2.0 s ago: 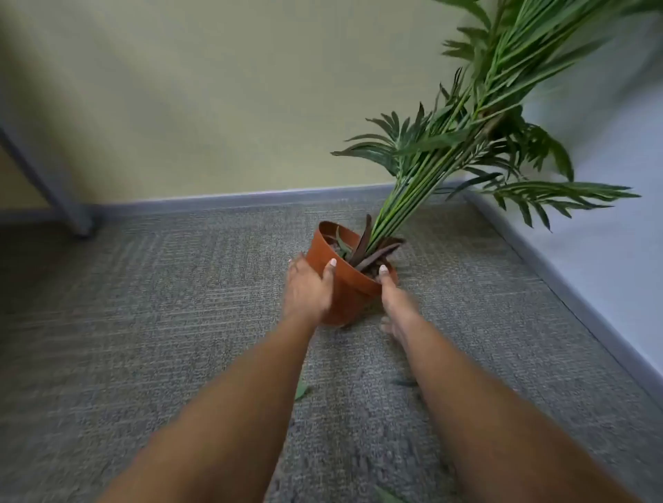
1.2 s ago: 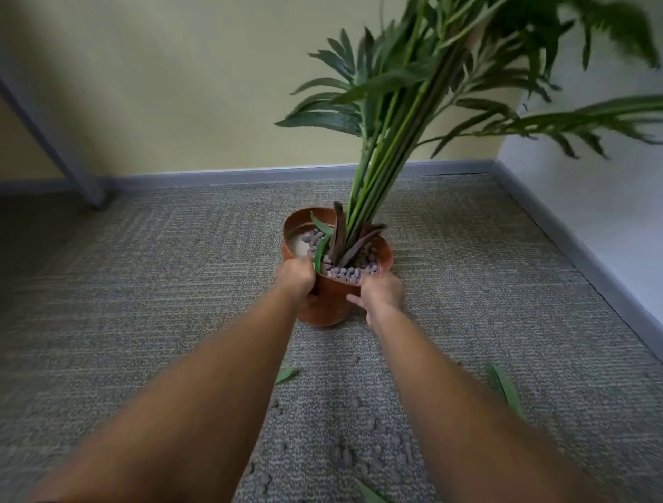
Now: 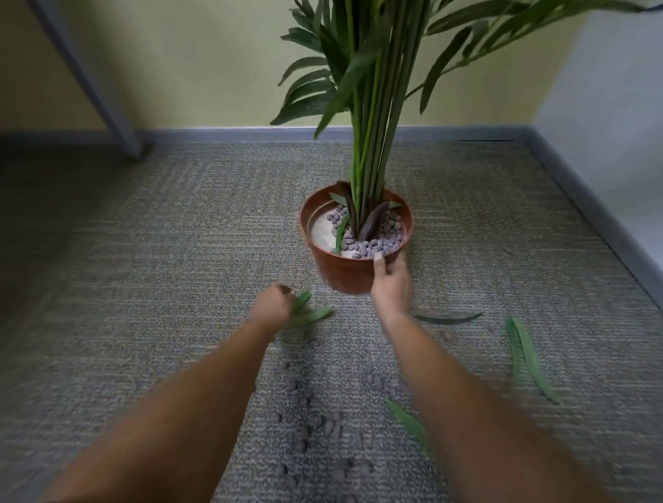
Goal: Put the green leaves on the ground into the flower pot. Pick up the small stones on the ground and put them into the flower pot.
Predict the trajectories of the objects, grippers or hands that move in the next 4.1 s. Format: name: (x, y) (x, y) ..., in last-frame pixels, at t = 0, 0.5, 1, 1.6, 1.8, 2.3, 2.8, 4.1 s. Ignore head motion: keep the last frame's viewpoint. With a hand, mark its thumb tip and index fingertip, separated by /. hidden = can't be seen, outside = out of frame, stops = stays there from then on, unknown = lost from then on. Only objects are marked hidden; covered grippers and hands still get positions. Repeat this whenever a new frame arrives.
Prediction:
bright green loose leaf: (300, 302) (292, 306) (292, 306) (313, 219) (327, 221) (323, 230) stops
pale green loose leaf: (313, 316) (301, 316) (306, 310) (387, 220) (372, 239) (365, 261) stops
left hand: (291, 291)/(289, 296) (271, 317)/(277, 307) (270, 315)/(277, 314) (300, 225)/(304, 219) (302, 226)/(316, 218) (295, 267)/(300, 251) (302, 387)/(317, 357) (338, 230)/(331, 229)
right hand: (375, 255)/(396, 248) (320, 316)/(321, 304) (324, 305)/(324, 293) (426, 243)/(430, 220) (412, 235)/(405, 215) (410, 282)/(400, 270) (377, 404)/(362, 357) (371, 233)/(374, 224)

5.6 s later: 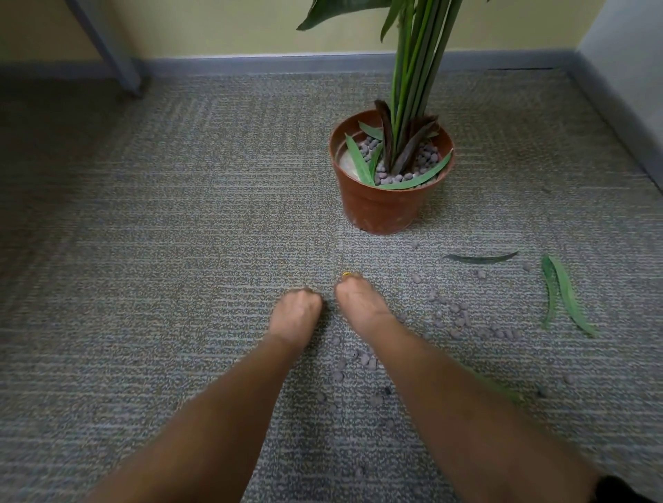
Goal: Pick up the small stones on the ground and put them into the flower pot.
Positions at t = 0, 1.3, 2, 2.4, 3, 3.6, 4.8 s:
left hand: (305, 299)/(309, 299) (309, 274)/(309, 269) (278, 315)/(289, 313) (345, 216)/(338, 212) (352, 206)/(355, 197) (319, 346)/(331, 313) (356, 219)/(351, 209)
right hand: (350, 295)/(342, 291) (375, 271)/(364, 263) (371, 324)/(356, 322) (384, 225)/(376, 220) (408, 209)/(401, 196) (377, 346)/(356, 338) (397, 237)/(394, 231)

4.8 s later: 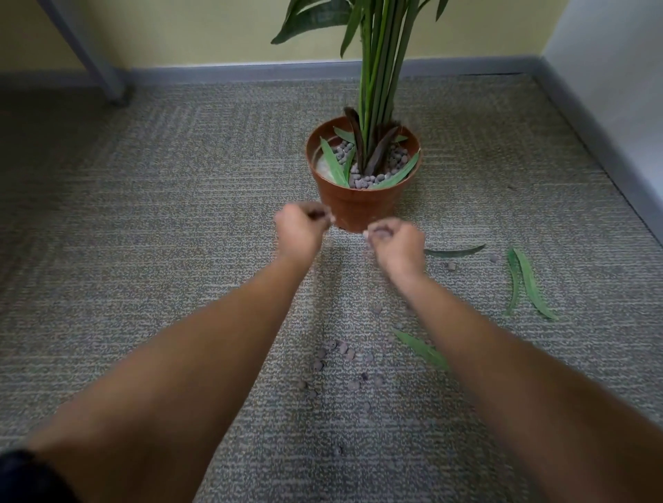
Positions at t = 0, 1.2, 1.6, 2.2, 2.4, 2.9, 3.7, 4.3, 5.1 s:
left hand: (330, 218)/(326, 209) (376, 306)/(379, 301) (368, 266)/(370, 264) (349, 182)/(338, 163) (338, 182)/(338, 171) (335, 332)/(338, 321) (320, 349)/(331, 345) (335, 231)/(330, 227) (339, 257)/(338, 259)
right hand: (369, 233)/(367, 228) (399, 281)/(381, 272) (398, 269)/(388, 266) (387, 176)/(392, 158) (389, 187)/(391, 168) (367, 306)/(363, 302) (344, 347)/(339, 340) (367, 236)/(366, 232) (383, 243)/(380, 237)

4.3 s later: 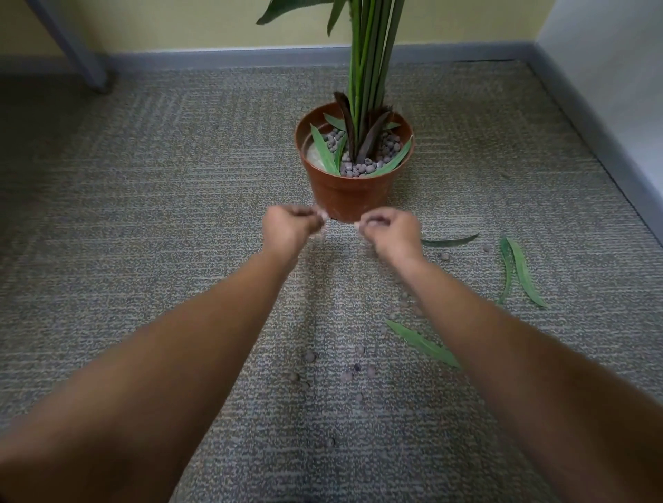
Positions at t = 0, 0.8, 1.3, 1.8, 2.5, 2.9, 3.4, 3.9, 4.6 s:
handful of small gray stones: hidden hidden (354, 367) (350, 366) (365, 344) (367, 305) (379, 197) (381, 173) hidden
left hand: (325, 220)/(321, 216) (330, 247)/(329, 249) (315, 361)/(313, 339) (304, 355)/(313, 347) (303, 348)/(307, 347) (302, 295)/(306, 294) (337, 180)/(338, 185) (321, 196)/(328, 194) (299, 383)/(296, 354)
right hand: (359, 226)/(358, 221) (375, 233)/(371, 227) (346, 355)/(345, 340) (352, 368)/(340, 348) (356, 346)/(352, 337) (361, 296)/(354, 292) (376, 191)/(365, 184) (382, 172)/(378, 169) (315, 362)/(313, 346)

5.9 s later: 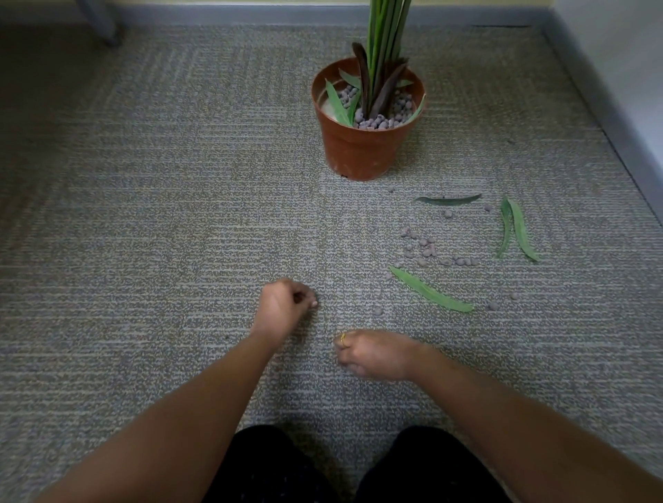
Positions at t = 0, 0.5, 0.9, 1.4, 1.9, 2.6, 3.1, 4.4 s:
left hand: (312, 299)/(311, 294) (340, 152)/(339, 151) (351, 143)/(346, 133) (370, 327)/(365, 315) (356, 326)/(365, 327) (355, 162)/(356, 154) (375, 170)/(383, 165) (382, 274)/(388, 272)
right hand: (342, 360)/(338, 357) (381, 139)/(378, 136) (399, 123)/(395, 121) (372, 299)/(359, 287) (396, 315)/(379, 313) (385, 158)/(382, 151) (417, 166)/(409, 159) (436, 294)/(417, 273)

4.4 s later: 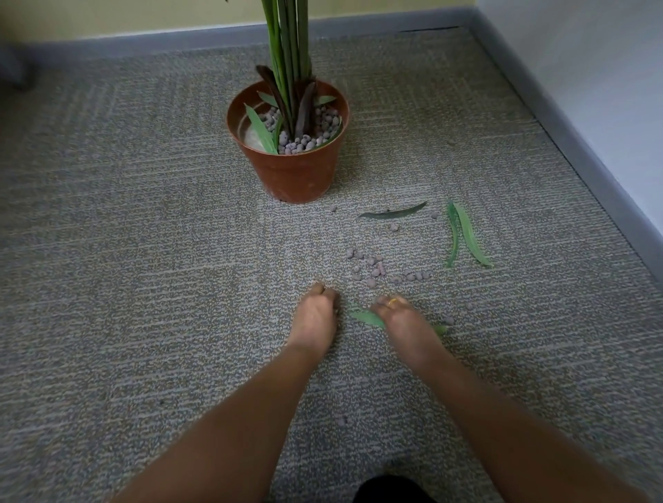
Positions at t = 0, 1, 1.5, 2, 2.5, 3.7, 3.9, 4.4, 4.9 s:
handful of small gray stones: hidden hidden hidden hidden hidden (348, 253) (350, 256) (357, 265) (342, 269)
left hand: (329, 302)/(336, 298) (282, 148)/(286, 144) (353, 276)/(354, 264) (350, 270)/(354, 266) (342, 280)/(337, 274) (333, 239)/(340, 236) (349, 268)/(367, 236) (351, 268)/(357, 264) (340, 269)/(346, 260)
right hand: (388, 316)/(367, 295) (337, 136)/(328, 130) (377, 268)/(375, 256) (376, 283)/(370, 273) (357, 263)/(362, 263) (385, 252)/(379, 249) (379, 281)/(379, 255) (385, 267)/(376, 257) (372, 250)/(371, 248)

